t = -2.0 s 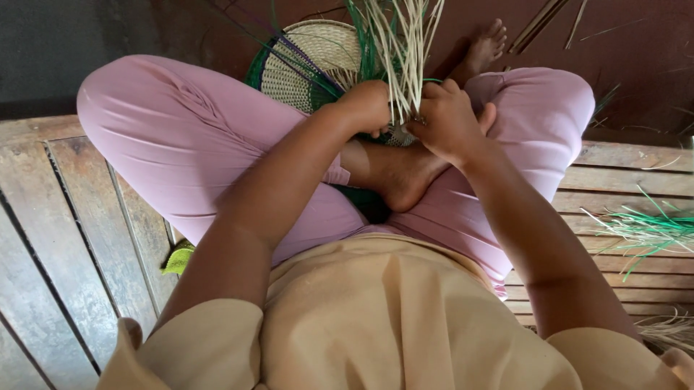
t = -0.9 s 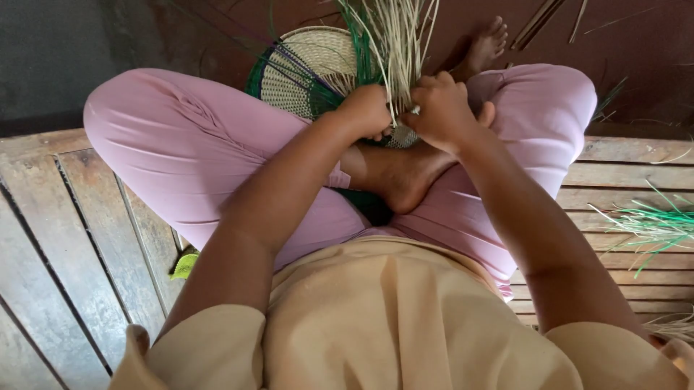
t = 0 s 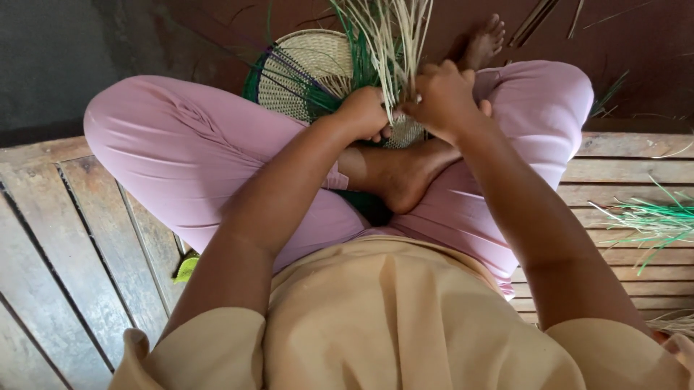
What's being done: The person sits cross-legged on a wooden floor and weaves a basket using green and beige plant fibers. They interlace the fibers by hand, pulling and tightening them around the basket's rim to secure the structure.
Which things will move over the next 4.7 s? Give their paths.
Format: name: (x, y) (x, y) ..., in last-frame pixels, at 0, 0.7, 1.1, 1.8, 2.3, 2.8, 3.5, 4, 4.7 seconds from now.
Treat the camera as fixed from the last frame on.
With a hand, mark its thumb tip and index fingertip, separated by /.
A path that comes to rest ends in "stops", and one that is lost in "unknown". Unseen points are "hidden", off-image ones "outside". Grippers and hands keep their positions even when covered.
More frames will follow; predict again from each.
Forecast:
beige woven piece with long loose fibers: (402, 115) (404, 118) (405, 121) (400, 117) (394, 111) (386, 112) (399, 120) stops
left hand: (395, 116)/(394, 118) (383, 120)/(401, 112) (402, 124)/(398, 130) (388, 117)/(402, 116) (394, 116)/(386, 127) (375, 116)/(374, 98) (392, 122)/(388, 128) (397, 119)/(400, 120) (405, 119)/(404, 119)
right hand: (402, 113)/(416, 105) (403, 113)/(421, 103) (407, 111)/(421, 110) (403, 118)/(415, 109) (397, 86)/(399, 82) (404, 103)/(409, 106) (405, 82)/(407, 78) (406, 113)/(420, 109) (417, 102)/(416, 95)

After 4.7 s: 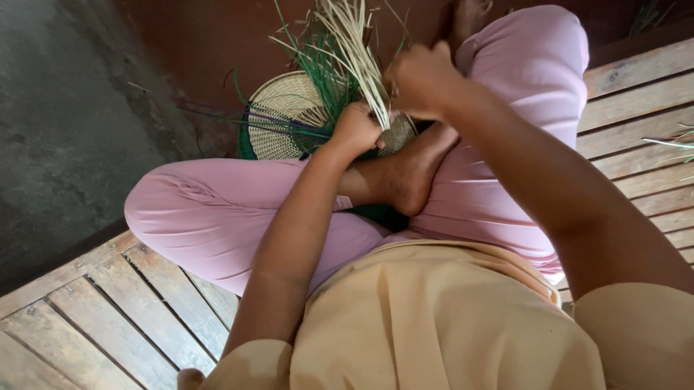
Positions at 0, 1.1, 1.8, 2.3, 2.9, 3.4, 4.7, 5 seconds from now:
left hand: (391, 118)/(391, 118) (394, 117)/(392, 119) (394, 122)/(392, 127) (379, 126)/(391, 120) (382, 122)/(389, 120) (378, 124)/(391, 118) (386, 116)/(390, 116) (388, 112)/(388, 121)
right hand: (395, 98)/(393, 91) (389, 116)/(397, 96) (393, 94)/(398, 88) (396, 105)/(402, 98) (401, 102)/(403, 93) (401, 102)/(398, 100) (394, 123)/(398, 120) (384, 113)/(387, 113)

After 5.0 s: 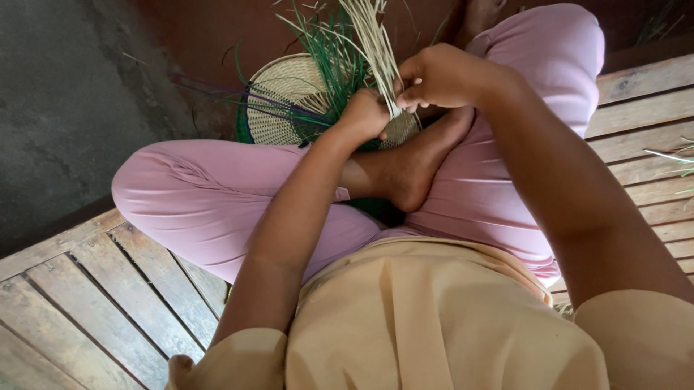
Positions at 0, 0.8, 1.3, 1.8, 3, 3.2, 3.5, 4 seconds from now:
beige woven piece with long loose fibers: (396, 113) (397, 111) (399, 109) (392, 105) (377, 132) (364, 144) (368, 145) (374, 131)
left hand: (401, 103)/(400, 113) (385, 113)/(395, 112) (394, 104)/(399, 96) (379, 81)/(393, 74) unknown
right hand: (400, 104)/(403, 104) (386, 19)/(397, 32) (416, 76)/(416, 70) (388, 127)/(404, 84) outside (496, 3)/outside (522, 132)/(507, 121) (558, 6)/outside

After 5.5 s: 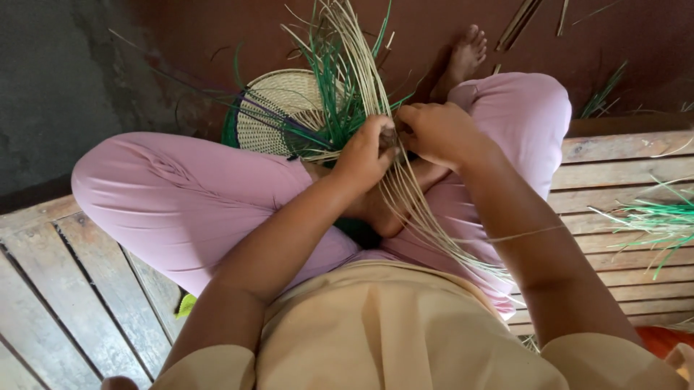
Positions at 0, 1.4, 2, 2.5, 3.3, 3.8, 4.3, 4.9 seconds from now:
beige woven piece with long loose fibers: (393, 146) (392, 142) (390, 139) (393, 131) (392, 139) (391, 141) (388, 140) (394, 142)
left hand: (394, 145)/(391, 121) (504, 234)/(505, 232) (469, 289)/(485, 280) (393, 98)/(400, 85) (391, 111)/(393, 111) (380, 110)/(376, 121) (376, 116)/(375, 124) (396, 125)/(389, 116)
right hand: (406, 139)/(405, 125) (612, 154)/(614, 147) (409, 100)/(410, 98) (410, 114)/(411, 112) (416, 112)/(411, 108) (406, 116)/(405, 118) (404, 118)/(395, 117) (419, 116)/(407, 118)

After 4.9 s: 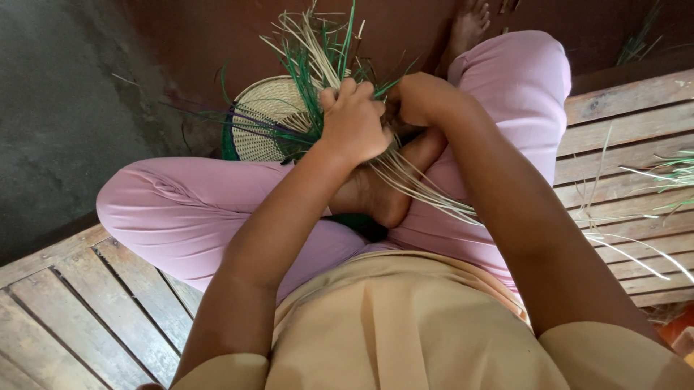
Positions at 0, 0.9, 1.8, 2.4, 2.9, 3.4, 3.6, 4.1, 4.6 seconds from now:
left hand: (386, 128)/(380, 119) (376, 112)/(377, 104) (388, 119)/(372, 122) (387, 58)/(389, 47) (377, 108)/(368, 121) (375, 111)/(363, 123) (375, 119)/(358, 128) (370, 119)/(360, 131) (375, 124)/(367, 128)
right hand: (409, 114)/(399, 117) (396, 112)/(400, 106) (398, 113)/(396, 111) (389, 110)/(397, 105) (383, 116)/(388, 118) (383, 117)/(385, 119) (386, 118)/(385, 118) (389, 116)/(385, 115) (391, 121)/(390, 117)

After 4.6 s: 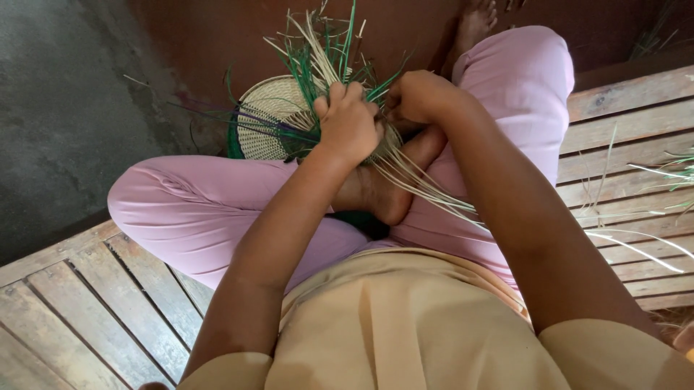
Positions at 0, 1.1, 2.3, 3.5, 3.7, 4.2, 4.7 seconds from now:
beige woven piece with long loose fibers: (387, 141) (387, 137) (369, 143) (377, 122) (376, 124) (395, 156) (402, 178)
left hand: (379, 122)/(371, 126) (369, 114)/(365, 122) (267, 204)/(260, 203) (131, 165)/(142, 151) (141, 177)/(146, 158) (155, 244)/(143, 228) (347, 178)/(345, 174)
right hand: (395, 119)/(394, 115) (397, 109)/(396, 114) (372, 131)/(370, 101) (365, 109)/(377, 90) (371, 113)/(380, 95) (389, 143)/(397, 132) (409, 166)/(422, 154)

